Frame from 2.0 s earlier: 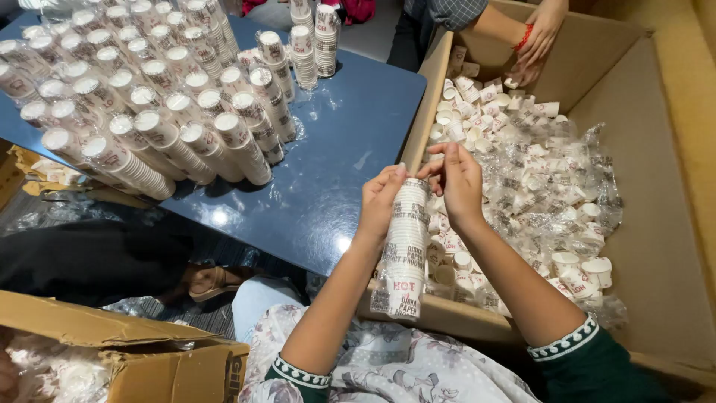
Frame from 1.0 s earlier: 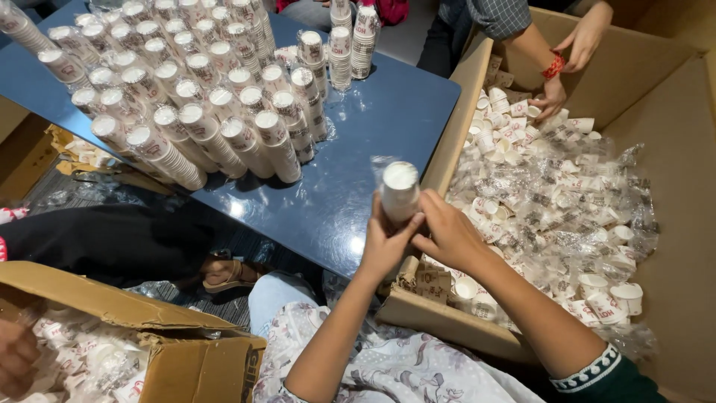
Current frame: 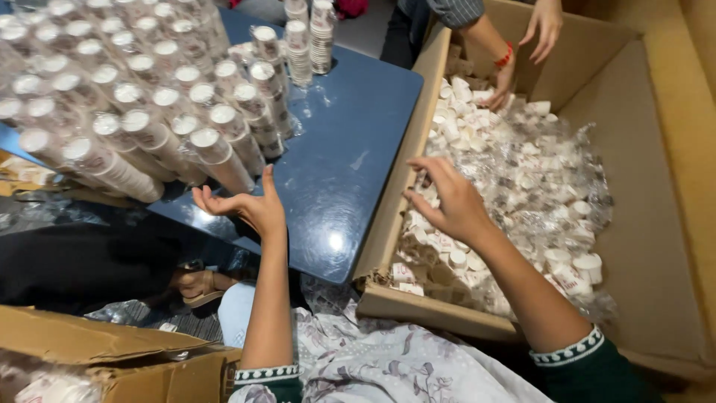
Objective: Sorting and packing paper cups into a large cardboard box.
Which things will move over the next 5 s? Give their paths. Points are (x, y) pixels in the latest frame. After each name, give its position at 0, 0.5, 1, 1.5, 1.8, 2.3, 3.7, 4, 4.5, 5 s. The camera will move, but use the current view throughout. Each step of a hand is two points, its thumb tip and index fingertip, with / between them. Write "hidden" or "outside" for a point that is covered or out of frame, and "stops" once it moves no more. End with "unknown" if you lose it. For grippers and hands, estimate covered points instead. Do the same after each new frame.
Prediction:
left hand: (272, 165)/(208, 184) (437, 250)/(444, 224) (424, 254)/(432, 230) (438, 251)/(423, 202) (438, 242)/(422, 199) (434, 264)/(425, 237) (426, 222)/(430, 201) (425, 239)/(431, 217) (463, 229)/(458, 210) (488, 205)/(481, 185)
right hand: (407, 194)/(410, 165) (412, 234)/(406, 226) (433, 242)/(424, 230) (437, 196)/(437, 177) (430, 204)/(421, 206) (438, 238)/(431, 236) (524, 195)/(538, 191) (529, 227)/(533, 225) (509, 297)/(493, 281) (579, 206)/(575, 190)

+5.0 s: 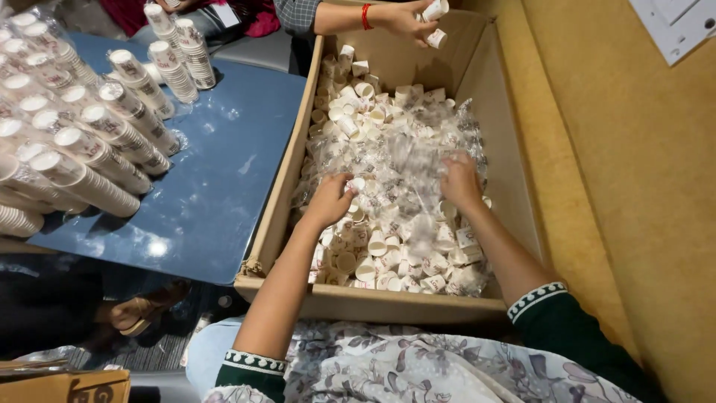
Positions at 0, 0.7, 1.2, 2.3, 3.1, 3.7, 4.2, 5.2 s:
stack of white paper cups: hidden hidden (351, 197) (360, 189) (371, 195) (366, 195) (380, 218) (337, 227)
left hand: (356, 191)/(350, 174) (360, 217)/(353, 194) (362, 195)/(345, 189) (359, 185)/(360, 183) (363, 188)/(371, 196) (357, 188)/(364, 194) (384, 219)/(386, 215) (343, 236)/(328, 221)
right hand: (446, 179)/(440, 165) (389, 243)/(385, 217) (407, 234)/(407, 223) (401, 194)/(396, 180) (391, 183)/(387, 169) (395, 193)/(390, 179) (377, 202)/(370, 196) (361, 262)/(352, 251)

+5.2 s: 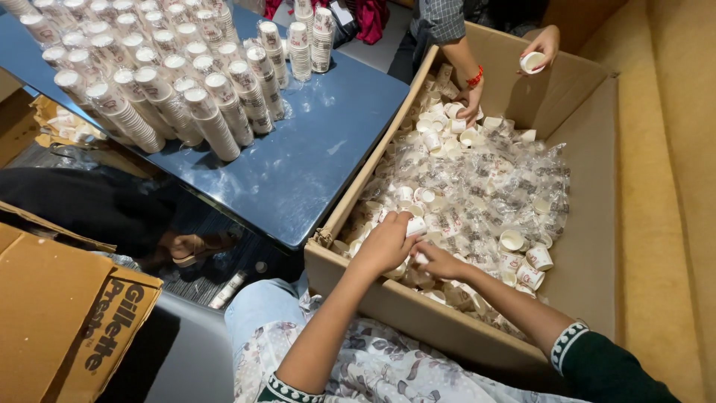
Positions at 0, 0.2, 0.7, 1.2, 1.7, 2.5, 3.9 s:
stack of white paper cups: (413, 227) (416, 224) (413, 225) (422, 238) (415, 228) (415, 221) (401, 208)
left hand: (417, 237)/(406, 220) (423, 229)/(415, 213) (420, 230)/(417, 216) (432, 245)/(426, 229) (425, 232)/(422, 220) (416, 223)/(411, 213) (408, 210)/(407, 204)
right hand: (417, 271)/(410, 257) (443, 210)/(444, 205) (457, 211)/(449, 185) (448, 208)/(450, 203) (445, 204)/(442, 203) (443, 209)/(450, 197) (408, 255)/(429, 192)

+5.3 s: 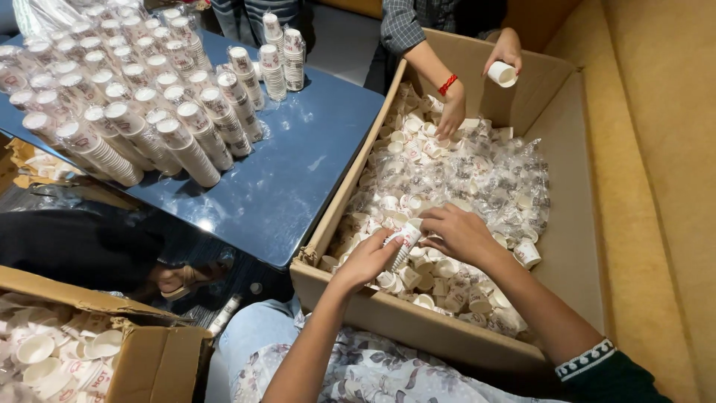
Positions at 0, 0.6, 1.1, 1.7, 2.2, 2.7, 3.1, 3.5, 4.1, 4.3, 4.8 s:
stack of white paper cups: (401, 244) (393, 260) (381, 242) (386, 243) (398, 249) (392, 243) (396, 241) (404, 229) (395, 232) stops
left hand: (401, 239)/(397, 241) (408, 255)/(402, 210) (384, 248)/(393, 204) (391, 249)/(397, 207) (406, 262)/(414, 228) (392, 251)/(404, 213) (400, 251)/(404, 217) (412, 243)/(391, 218) (399, 224)/(402, 218) (398, 228)/(400, 220) (403, 232)/(406, 226)
right hand: (422, 248)/(428, 233) (418, 240)/(422, 236) (426, 225)/(428, 192) (427, 214)/(427, 191) (415, 232)/(413, 218) (472, 219)/(447, 191) (429, 227)/(413, 210) (420, 215)/(411, 190) (435, 201)/(419, 194) (428, 275)/(421, 271) (434, 269)/(422, 267)

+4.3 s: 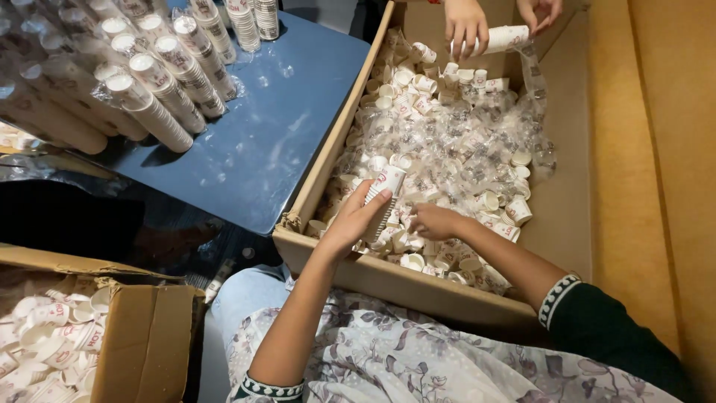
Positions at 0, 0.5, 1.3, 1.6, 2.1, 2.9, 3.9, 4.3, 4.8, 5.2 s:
stack of white paper cups: (381, 199) (385, 201) (393, 211) (394, 209) (387, 186) (380, 197) (390, 205) (399, 195) (372, 153) (248, 132)
left hand: (387, 192)/(388, 183) (392, 196)/(394, 189) (400, 208)/(402, 197) (401, 209)/(404, 197) (386, 189)/(385, 181) (381, 195)/(380, 171) (393, 201)/(395, 176) (398, 201)/(399, 179) (376, 182)/(363, 143) (262, 159)/(226, 128)
right hand: (418, 238)/(410, 235) (424, 232)/(411, 230) (422, 170)/(429, 163) (417, 179)/(425, 167) (420, 180)/(423, 166) (421, 215)/(415, 202) (406, 207)/(410, 185) (432, 169)/(431, 149) (462, 140)/(468, 111) (463, 149)/(466, 124)

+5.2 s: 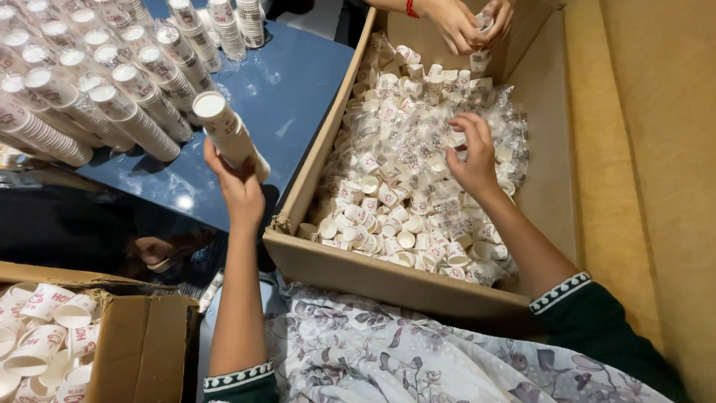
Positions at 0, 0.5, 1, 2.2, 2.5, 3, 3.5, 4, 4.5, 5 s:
stack of white paper cups: (232, 137) (229, 170) (229, 170) (229, 170) (229, 170) (229, 170) (229, 170) (214, 189) (205, 218) (398, 206)
clear plastic sleeve: hidden hidden (325, 167) (274, 193) (271, 200) (279, 177) (235, 153) (223, 186) (221, 210) (399, 194)
left hand: (249, 164)/(211, 134) (251, 190)/(204, 174) (299, 170)/(285, 148) (209, 148)/(213, 149) (216, 157)/(215, 151) (193, 139)/(204, 154) (211, 162)/(221, 177) (240, 191)/(235, 197) (243, 168)/(239, 170) (356, 120)/(359, 123)
right hand: (448, 148)/(450, 123) (404, 197)/(392, 177) (371, 183)/(364, 174) (241, 133)/(257, 138) (228, 139)/(246, 142) (233, 108)/(244, 132) (250, 141)/(255, 153) (242, 156)/(249, 171) (261, 131)/(252, 150) (397, 117)/(379, 138)

